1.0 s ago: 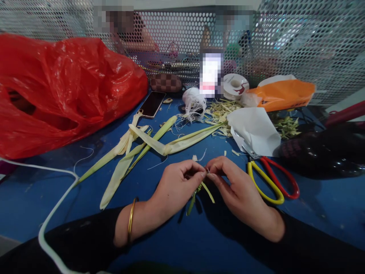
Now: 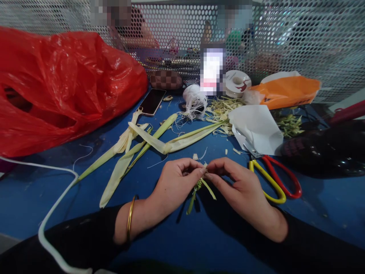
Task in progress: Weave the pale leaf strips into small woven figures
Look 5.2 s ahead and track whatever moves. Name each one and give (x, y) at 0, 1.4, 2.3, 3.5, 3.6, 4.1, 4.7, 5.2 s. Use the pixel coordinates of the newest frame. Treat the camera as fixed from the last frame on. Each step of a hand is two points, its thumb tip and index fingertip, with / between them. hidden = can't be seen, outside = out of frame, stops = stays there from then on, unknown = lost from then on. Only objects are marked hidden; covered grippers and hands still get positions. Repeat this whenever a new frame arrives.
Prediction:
small woven leaf figure: (199, 183) (203, 183) (207, 183) (208, 174) (208, 174) (206, 170) (210, 156) (206, 163)
left hand: (205, 169)/(206, 173) (204, 175)/(204, 175) (204, 173)/(203, 172) (203, 167)/(202, 172) (203, 166)/(202, 172) (192, 161)/(194, 166) (198, 165)/(200, 170) (196, 170)/(204, 156)
right hand: (208, 174)/(207, 172) (210, 169)/(210, 178) (209, 168)/(209, 175) (208, 165)/(210, 174) (208, 166)/(210, 173) (210, 164)/(214, 172) stops

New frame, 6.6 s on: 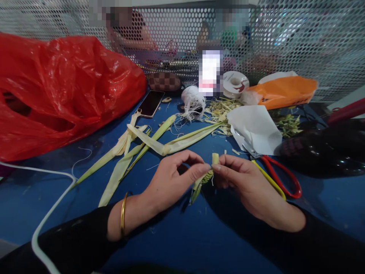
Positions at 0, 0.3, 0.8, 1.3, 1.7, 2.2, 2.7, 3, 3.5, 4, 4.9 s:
small woven leaf figure: (204, 179) (206, 180) (206, 178) (203, 183) (206, 182) (200, 185) (200, 187) (200, 188) (200, 189) (200, 191) (200, 185)
left hand: (210, 167)/(206, 168) (211, 179)/(206, 165) (207, 181)/(200, 179) (197, 170)/(198, 176) (204, 172)/(202, 180) (205, 169)/(204, 176) (204, 173)/(205, 180) (204, 174)/(204, 180) (208, 173)/(206, 179) (210, 171)/(204, 180) (204, 172)/(200, 167)
right hand: (210, 165)/(221, 177) (207, 168)/(213, 178) (208, 169)/(214, 178) (208, 174)/(210, 182) (210, 173)/(217, 183) (214, 161)/(214, 170) (209, 168)/(214, 180) (209, 169)/(215, 181) (209, 167)/(213, 179) (207, 171)/(209, 179) (210, 167)/(212, 170)

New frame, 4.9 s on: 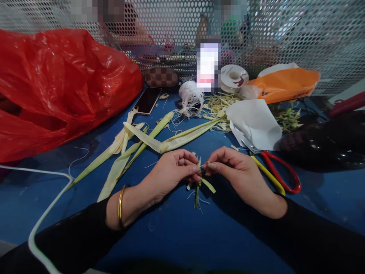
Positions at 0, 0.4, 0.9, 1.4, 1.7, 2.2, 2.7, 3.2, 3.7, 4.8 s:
small woven leaf figure: (198, 183) (198, 182) (200, 182) (200, 182) (201, 182) (201, 183) (202, 186) (206, 186) (204, 182) (204, 183)
left hand: (202, 169)/(199, 164) (205, 173)/(205, 172) (206, 170)/(203, 171) (204, 167)/(200, 168) (204, 166)/(199, 167) (203, 164)/(199, 167) (202, 160)/(202, 171) (209, 156)/(205, 166) (199, 155)/(200, 158) (199, 177)/(202, 174)
right hand: (208, 163)/(211, 167) (205, 168)/(206, 171) (206, 167)/(205, 170) (206, 167)/(207, 173) (208, 165)/(206, 170) (205, 167)/(206, 173) (200, 171)/(200, 169) (208, 162)/(211, 167) (210, 177)/(203, 172) (210, 180)/(213, 181)

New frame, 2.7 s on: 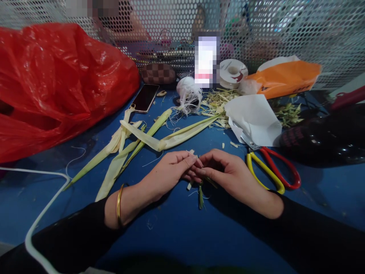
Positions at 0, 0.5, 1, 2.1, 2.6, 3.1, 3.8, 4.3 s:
left hand: (200, 157)/(201, 169) (207, 154)/(203, 164) (197, 152)/(198, 155) (198, 174)/(201, 171) (200, 174)/(201, 173) (204, 174)/(205, 172) (201, 166)/(203, 171) (207, 170)/(208, 173)
right hand: (198, 168)/(199, 167) (206, 159)/(209, 165) (209, 175)/(202, 170) (208, 178)/(211, 178) (211, 167)/(214, 174) (208, 167)/(210, 173) (210, 168)/(211, 174) (211, 165)/(212, 173)

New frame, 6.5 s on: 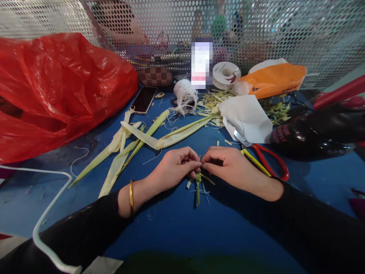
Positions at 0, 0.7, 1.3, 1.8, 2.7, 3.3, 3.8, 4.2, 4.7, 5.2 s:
small woven leaf figure: (198, 177) (199, 175) (199, 176) (199, 175) (199, 172) (200, 169) (202, 166) (197, 165) (192, 169) (186, 169)
scissors with red and yellow handles: (256, 154) (256, 154) (256, 154) (256, 154) (256, 154) (256, 154) (256, 154) (256, 154) (256, 154) (247, 155)
left hand: (201, 164)/(198, 165) (201, 164)/(198, 161) (197, 165)/(198, 164) (197, 164)/(200, 163) (199, 164)/(201, 165) (199, 169)/(197, 173) (205, 174)/(201, 173) (196, 166)/(195, 160) (207, 157)/(202, 162) (196, 158)/(200, 161)
right hand: (204, 164)/(204, 170) (206, 168)/(208, 174) (203, 165)/(197, 161) (201, 165)/(197, 160) (205, 159)/(206, 166) (212, 151)/(212, 158) (209, 151)/(210, 156) (209, 149)/(208, 155) (242, 142)/(241, 143) (255, 159)/(251, 142)

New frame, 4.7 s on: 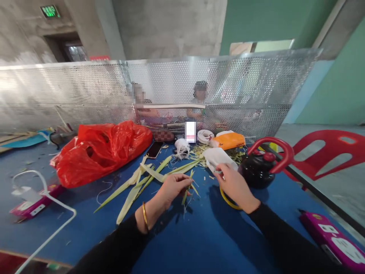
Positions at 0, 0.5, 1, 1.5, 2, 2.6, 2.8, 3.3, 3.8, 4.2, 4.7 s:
small woven leaf figure: (187, 189) (184, 188) (187, 190) (201, 205) (199, 206) (199, 204) (200, 203) (198, 203) (182, 182) (183, 180) (185, 184)
scissors with red and yellow handles: (226, 190) (228, 187) (219, 185) (214, 191) (210, 192) (212, 190) (215, 189) (215, 189) (217, 197) (216, 203) (213, 203)
left hand: (195, 180)/(193, 185) (189, 180)/(191, 183) (193, 181)/(195, 186) (206, 199)/(204, 199) (207, 198)/(201, 199) (205, 198)/(201, 201) (203, 199)/(203, 201) (202, 202)/(201, 207) (186, 180)/(184, 184) (186, 177)/(185, 180) (189, 182)/(188, 185)
right hand: (216, 173)/(216, 174) (234, 190)/(229, 177) (209, 192)/(213, 181) (202, 201)/(209, 187) (202, 201)/(206, 190) (204, 199)/(208, 194) (208, 197)/(206, 188) (207, 196)/(207, 187) (215, 202)/(208, 197) (209, 214)/(207, 203) (206, 209)/(205, 204)

